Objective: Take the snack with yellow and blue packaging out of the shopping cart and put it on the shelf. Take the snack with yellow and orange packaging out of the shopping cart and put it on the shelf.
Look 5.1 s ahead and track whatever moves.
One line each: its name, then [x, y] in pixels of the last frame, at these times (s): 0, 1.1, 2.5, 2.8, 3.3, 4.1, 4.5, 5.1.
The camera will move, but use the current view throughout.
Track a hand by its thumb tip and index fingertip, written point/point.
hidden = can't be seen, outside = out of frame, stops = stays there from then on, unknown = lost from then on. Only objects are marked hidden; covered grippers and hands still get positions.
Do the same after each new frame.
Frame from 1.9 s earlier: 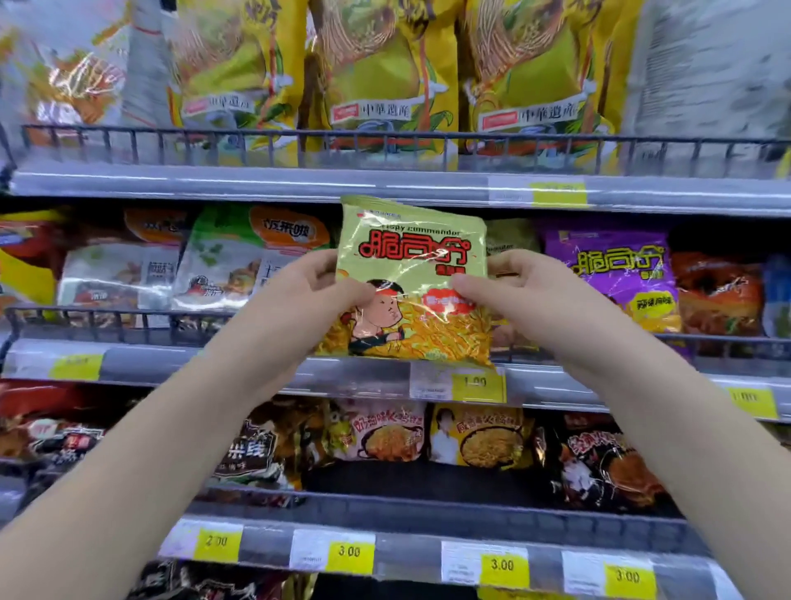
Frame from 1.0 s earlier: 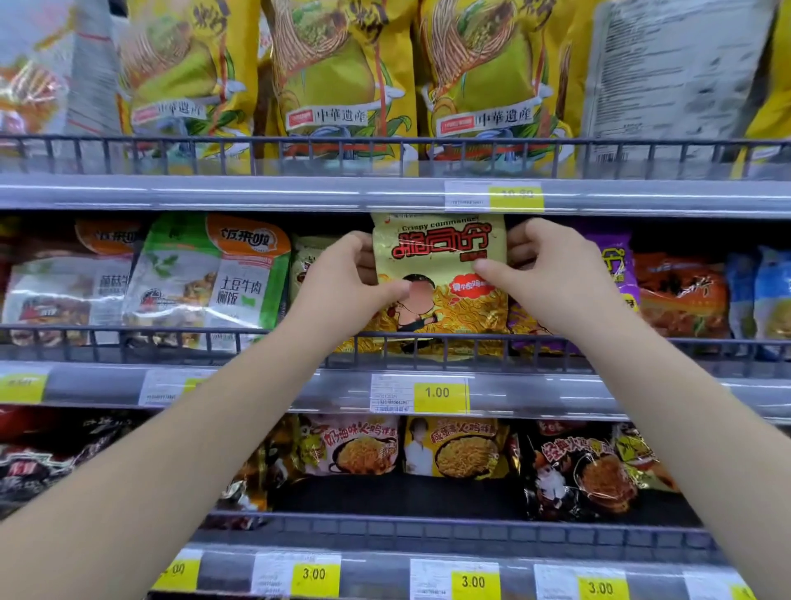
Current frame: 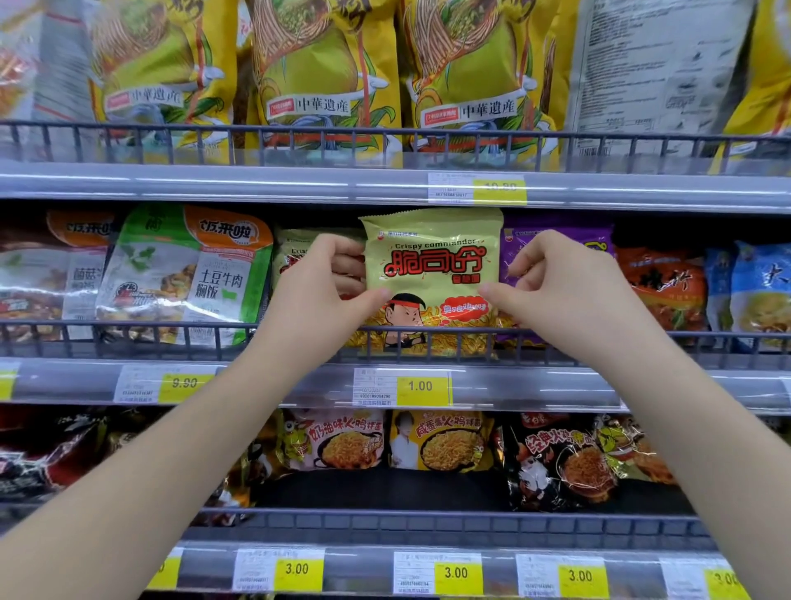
left hand: [393, 287]/[364, 248] outside unknown
right hand: [477, 282]/[512, 275] outside outside outside outside outside outside outside

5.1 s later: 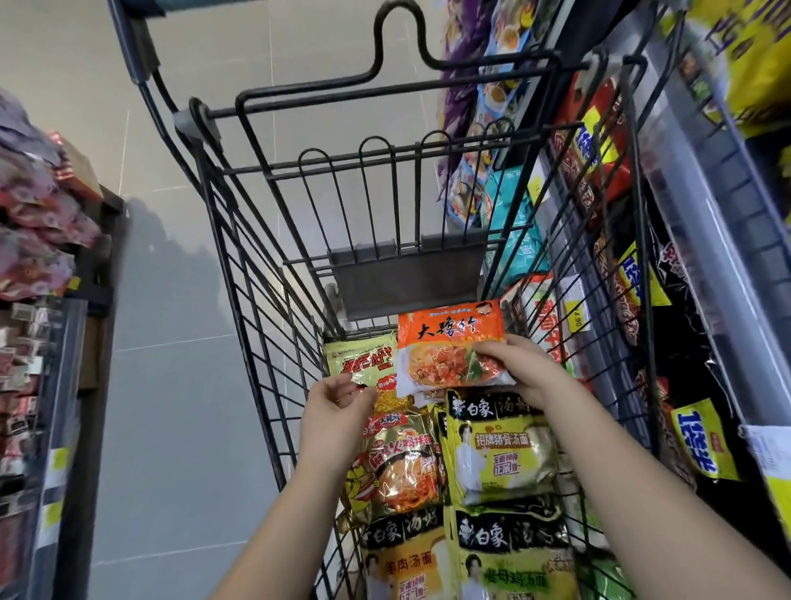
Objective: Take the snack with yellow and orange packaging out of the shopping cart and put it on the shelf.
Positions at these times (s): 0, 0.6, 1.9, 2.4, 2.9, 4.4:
light green Crispy Commander snack packet: [366, 369] [369, 373] [377, 363] [339, 302] hidden hidden
orange instant noodle packet: [452, 349] [517, 396] [587, 400] [757, 404] hidden hidden
left hand: [371, 384]/[350, 373] [369, 386]/[337, 373] [364, 366]/[354, 363] [295, 308]/[291, 312] unknown
right hand: [470, 346]/[473, 345] [564, 416]/[551, 384] [661, 446]/[644, 400] outside unknown

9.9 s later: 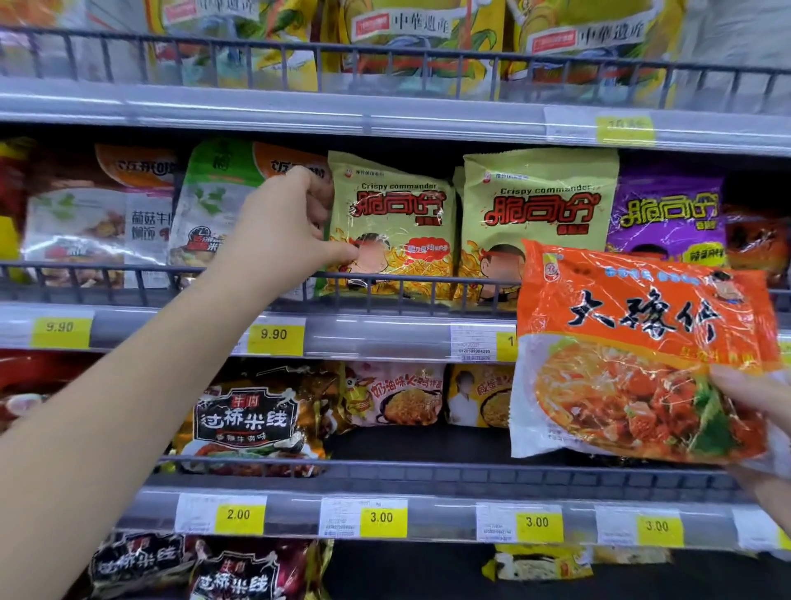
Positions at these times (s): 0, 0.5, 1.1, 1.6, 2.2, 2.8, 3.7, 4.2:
orange instant noodle packet: hidden hidden [700, 327] outside outside [777, 235] [766, 256] outside

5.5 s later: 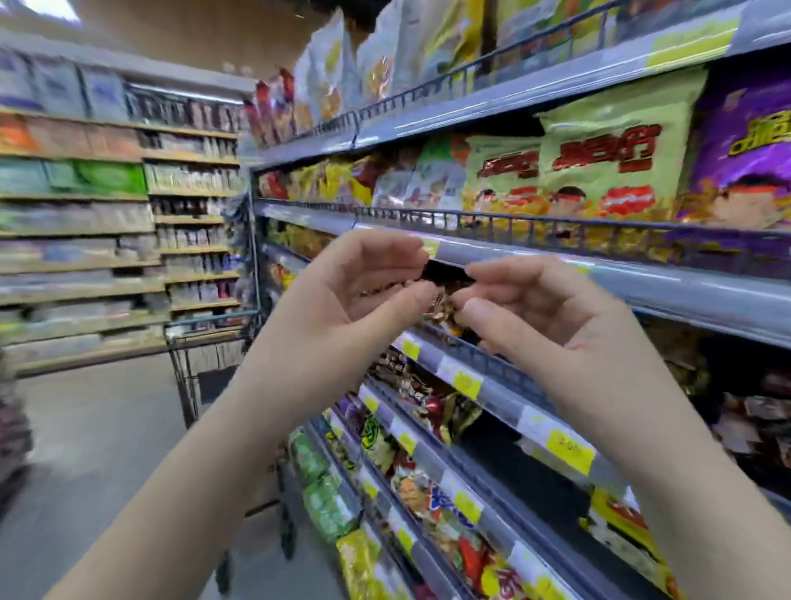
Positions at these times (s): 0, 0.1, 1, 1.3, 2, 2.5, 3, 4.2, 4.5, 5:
left hand: [422, 292]/[419, 253] [340, 293]/[339, 260] [117, 327]/[118, 314] [167, 306]/[167, 297] [179, 304]/[179, 302] [181, 318]/[180, 320] [203, 351]/[201, 352] [214, 374]/[212, 380] stops
right hand: [482, 318]/[472, 281] [381, 309]/[380, 279] [154, 315]/[156, 308] [195, 300]/[196, 297] [201, 300]/[203, 300] [199, 309]/[203, 312] [224, 341]/[227, 344] [244, 408]/[262, 407] [247, 408]/[260, 408] [249, 401]/[254, 402]

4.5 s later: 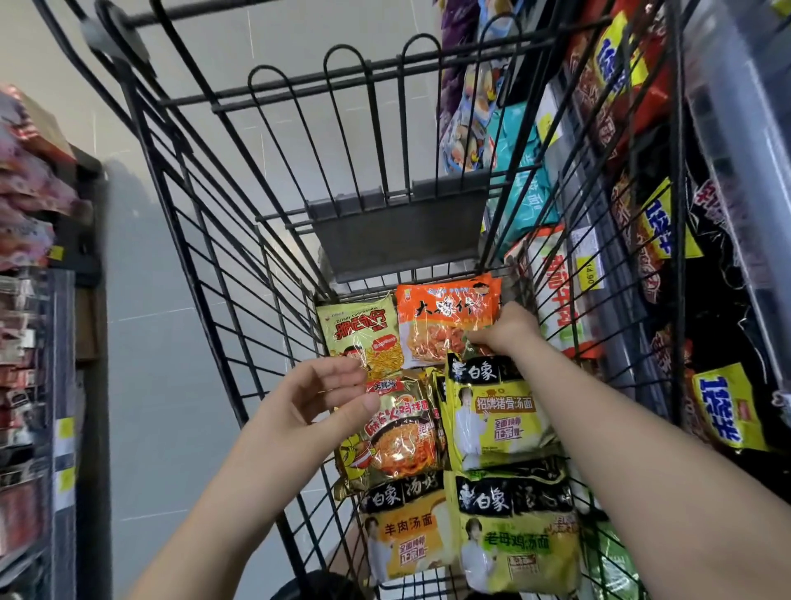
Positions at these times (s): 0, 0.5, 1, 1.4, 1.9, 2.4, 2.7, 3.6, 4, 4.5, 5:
light green Crispy Commander snack packet: [361, 336] [361, 336] [361, 336] [361, 336] [364, 337] [372, 336] [374, 337] [375, 327] [367, 325] [34, 168] hidden
orange instant noodle packet: [447, 319] [446, 313] [476, 305] [493, 314] [516, 338] [542, 349] [552, 347] [538, 320] [593, 298] hidden hidden
left hand: [373, 409]/[361, 370] [379, 409]/[360, 373] [363, 363]/[345, 349] [357, 344]/[331, 339] [355, 357]/[332, 342] [371, 348]/[339, 345] [376, 348]/[346, 345] [384, 331]/[359, 336] [357, 333]/[349, 334] unknown
right hand: [462, 335]/[495, 325] [472, 319]/[485, 314] [494, 310]/[503, 307] [522, 329]/[525, 320] [570, 370]/[556, 349] [596, 388]/[582, 365] [610, 387]/[595, 365] [593, 369]/[578, 342] [691, 374]/[638, 318] unknown

